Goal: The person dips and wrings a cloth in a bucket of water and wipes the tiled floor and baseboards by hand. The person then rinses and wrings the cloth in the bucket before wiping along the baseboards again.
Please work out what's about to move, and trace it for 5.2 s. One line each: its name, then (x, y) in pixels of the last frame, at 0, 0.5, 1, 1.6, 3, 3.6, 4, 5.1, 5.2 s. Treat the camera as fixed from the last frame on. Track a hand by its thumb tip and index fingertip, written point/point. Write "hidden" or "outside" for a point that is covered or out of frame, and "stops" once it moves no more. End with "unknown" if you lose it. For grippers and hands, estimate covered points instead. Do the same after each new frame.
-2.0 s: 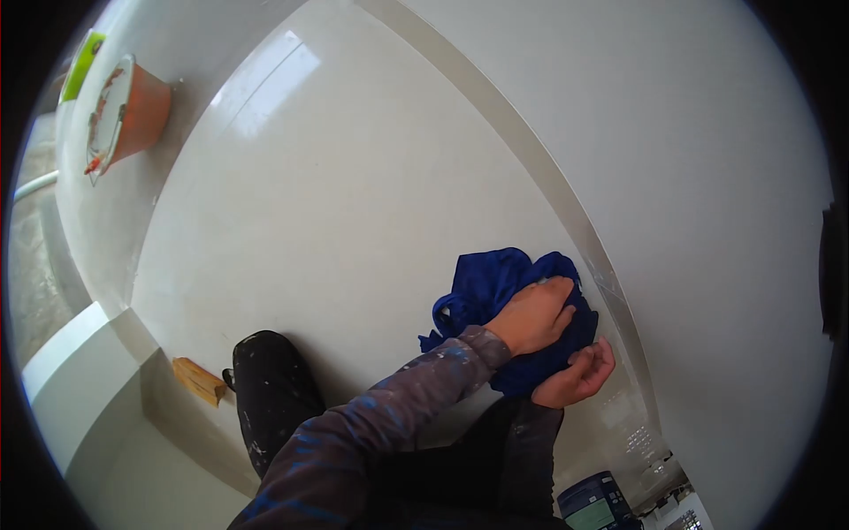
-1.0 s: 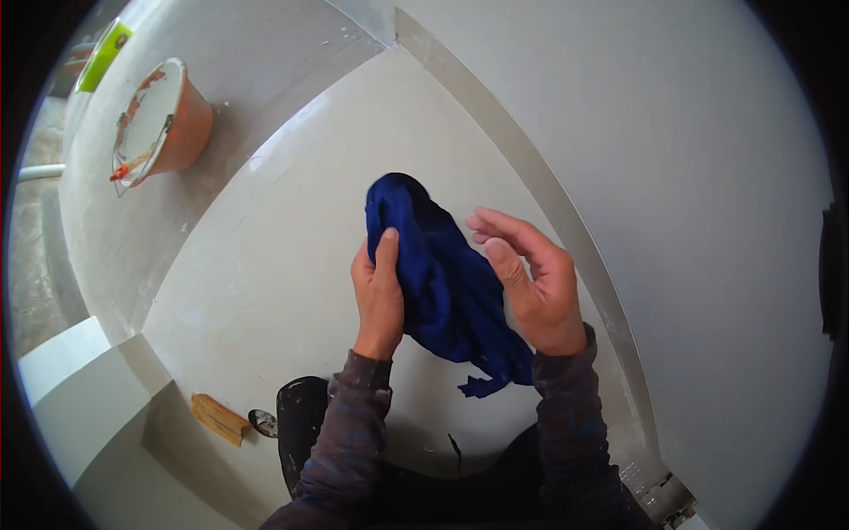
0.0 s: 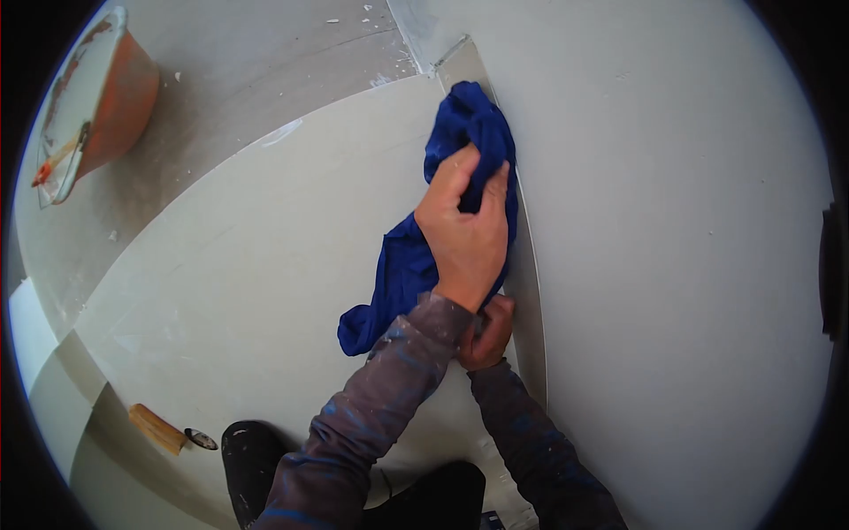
blue cloth: (418, 245) (480, 238) (481, 245) (477, 250) (462, 280) (449, 243) (448, 348) (511, 392) (482, 426)
left hand: (496, 161)/(483, 144) (462, 88)/(456, 101) (465, 119)/(450, 132) (461, 138)/(445, 113) (468, 143)/(441, 133) (441, 81)/(412, 74) (476, 282)/(462, 260) (249, 402)/(251, 384) (247, 414)/(248, 396)
right hand: (468, 315)/(481, 301) (469, 312)/(480, 298) (468, 313)/(479, 298) (469, 310)/(475, 297) (455, 351)/(468, 341) (453, 353)/(464, 342) (442, 347)/(472, 331) (485, 358)/(508, 335) (499, 403)/(520, 386)

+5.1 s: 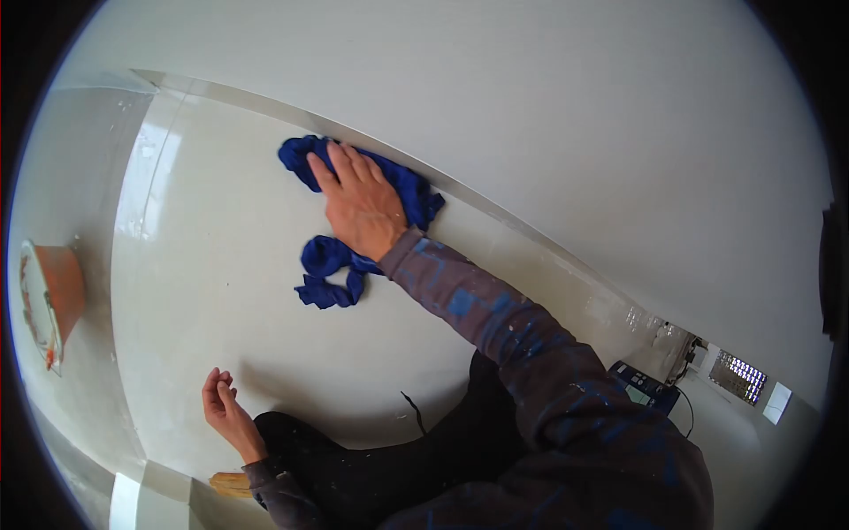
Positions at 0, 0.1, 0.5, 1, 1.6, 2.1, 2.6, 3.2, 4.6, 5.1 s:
blue cloth: (398, 201) (427, 263) (547, 322) (564, 341) (519, 302) (496, 371) (476, 367) (482, 342) (480, 316) (478, 322)
left hand: (218, 382)/(217, 368) (221, 393)/(217, 378) (260, 458)/(255, 444) (373, 518)/(345, 510) outside outside outside outside outside outside
right hand: (332, 193)/(318, 155) (422, 227)/(415, 192) (574, 310)/(590, 297) (571, 335)/(584, 313) (511, 297)/(524, 264) (447, 376)/(454, 359) (462, 344)/(465, 327) (482, 281)/(491, 263) (499, 250)/(505, 240) (479, 273)/(487, 253)

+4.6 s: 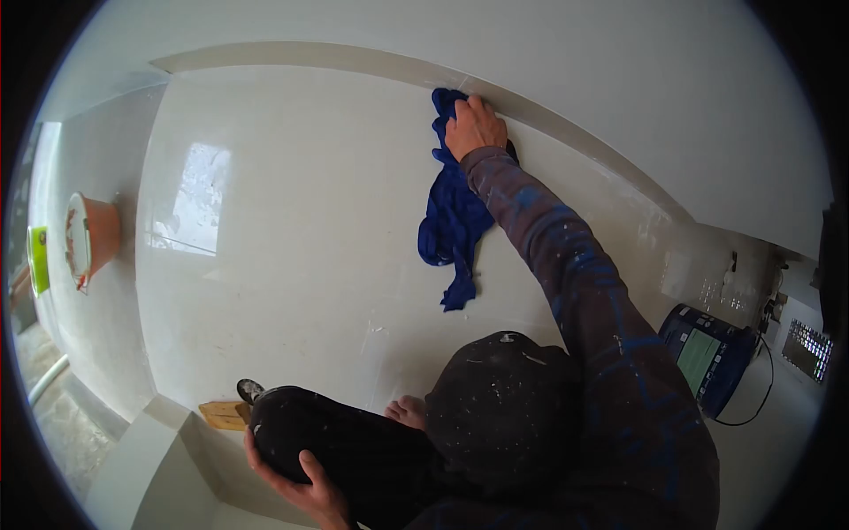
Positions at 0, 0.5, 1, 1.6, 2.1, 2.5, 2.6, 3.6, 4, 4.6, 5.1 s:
blue cloth: (456, 201) (450, 203) (455, 275) (423, 294) (424, 305) (450, 246) (449, 240) (433, 333) (316, 301) (279, 342) (388, 407)
left hand: (299, 446)/(249, 428) (323, 456)/(262, 439) (322, 460)/(259, 444) (306, 485)/(250, 470) outside unknown
right hand: (455, 121)/(460, 111) (432, 143)/(436, 121) (441, 209)/(443, 190) (396, 251)/(396, 236) (395, 282)/(389, 271) (427, 166)/(429, 141) (429, 161)/(431, 134) (421, 323)/(397, 317) (263, 284)/(245, 281) (261, 349)/(245, 350) (375, 388)/(353, 365)

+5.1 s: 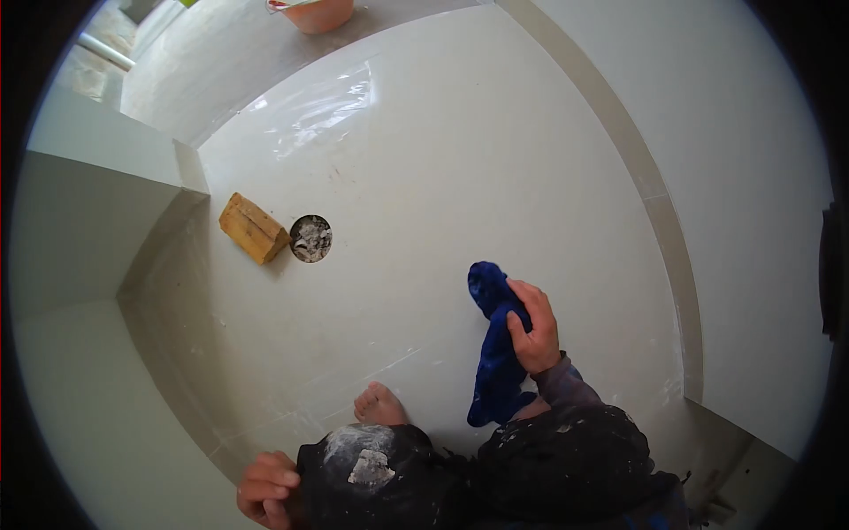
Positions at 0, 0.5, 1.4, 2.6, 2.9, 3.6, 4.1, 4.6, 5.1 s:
blue cloth: (499, 344) (495, 199) (418, 323) (267, 286) (239, 320) (309, 156) (267, 134) (286, 132) (319, 105)
wooden block: (253, 228) (253, 228) (208, 292) (210, 355) (220, 407) (217, 397) stops
left hand: (266, 501)/(282, 491) (286, 263)/(244, 202) (221, 309)/(200, 293) (217, 360)/(198, 364) (230, 408)/(209, 412) (226, 228)/(218, 224) (232, 228)/(226, 220) stops
right hand: (506, 318)/(511, 283) (470, 147)/(490, 105) (413, 381)/(369, 366) (244, 334)/(220, 321) (234, 293)/(218, 279) (281, 113)/(278, 93) (217, 180)/(206, 160) (265, 119)/(253, 110) (280, 115)/(277, 102)

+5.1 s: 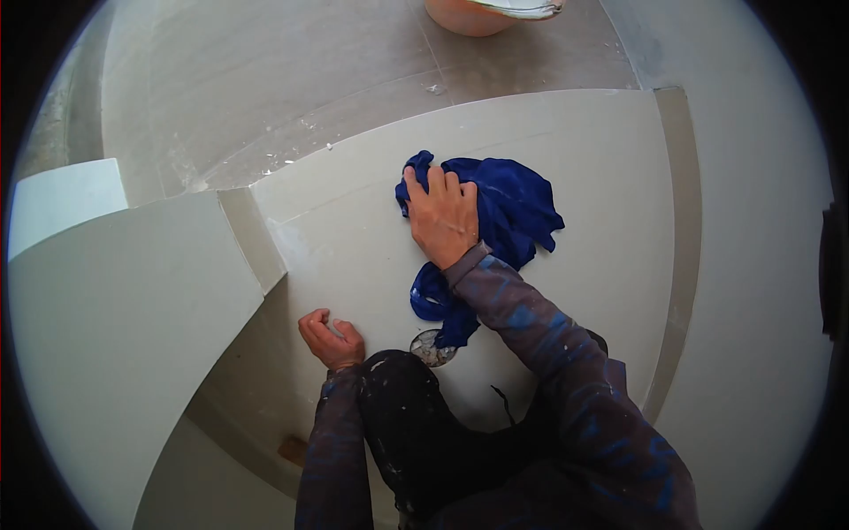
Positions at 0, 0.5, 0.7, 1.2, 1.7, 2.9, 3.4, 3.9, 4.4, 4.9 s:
blue cloth: (491, 223) (489, 225) (480, 242) (481, 239) (485, 240) (487, 231) (492, 207) (409, 193) (418, 189) (441, 195)
right hand: (418, 197)/(413, 169) (407, 200)/(410, 173) (470, 163)/(478, 149) (485, 150)/(501, 143) (496, 145)/(512, 138) (519, 144)/(534, 136) (418, 189)/(408, 173) (304, 231)/(306, 230) (336, 218)/(336, 214) (373, 199)/(379, 198)

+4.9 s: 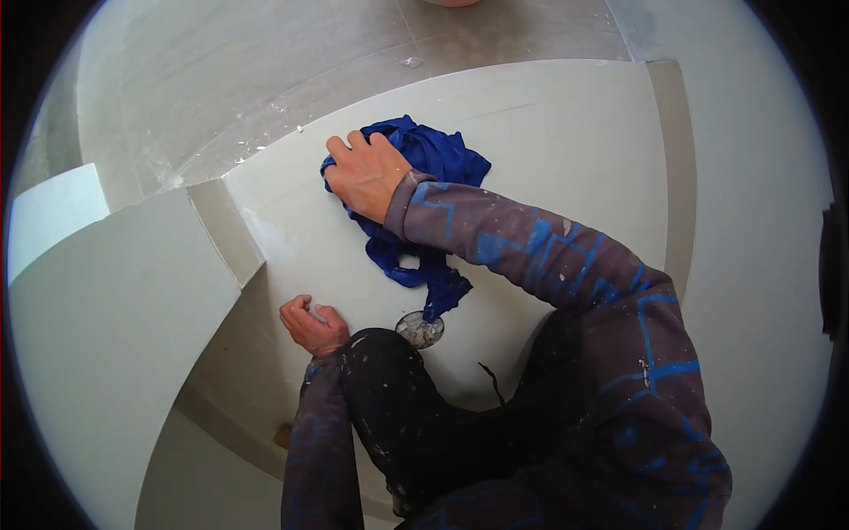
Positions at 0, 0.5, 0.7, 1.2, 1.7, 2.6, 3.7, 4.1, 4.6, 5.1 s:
blue cloth: (418, 172) (468, 208) (507, 180) (421, 203) (346, 223) (348, 227) (366, 268) (365, 262) (374, 253) (364, 287)
left hand: (318, 308)/(308, 298) (316, 307)/(306, 299) (316, 306)/(306, 298) (317, 305)/(305, 298) (319, 307)/(304, 302) (315, 308)/(304, 304) (313, 313)/(299, 306) (307, 313)/(295, 307) (308, 312)/(295, 307) (279, 336)/(268, 331)
right hand: (346, 181)/(353, 180) (511, 128)/(507, 122) (565, 120)/(569, 115) (425, 150)/(421, 98) (269, 242)/(248, 215) (255, 226)/(242, 197) (303, 267)/(274, 243) (281, 248)/(277, 226) (288, 273)/(277, 264) (315, 310)/(287, 288)

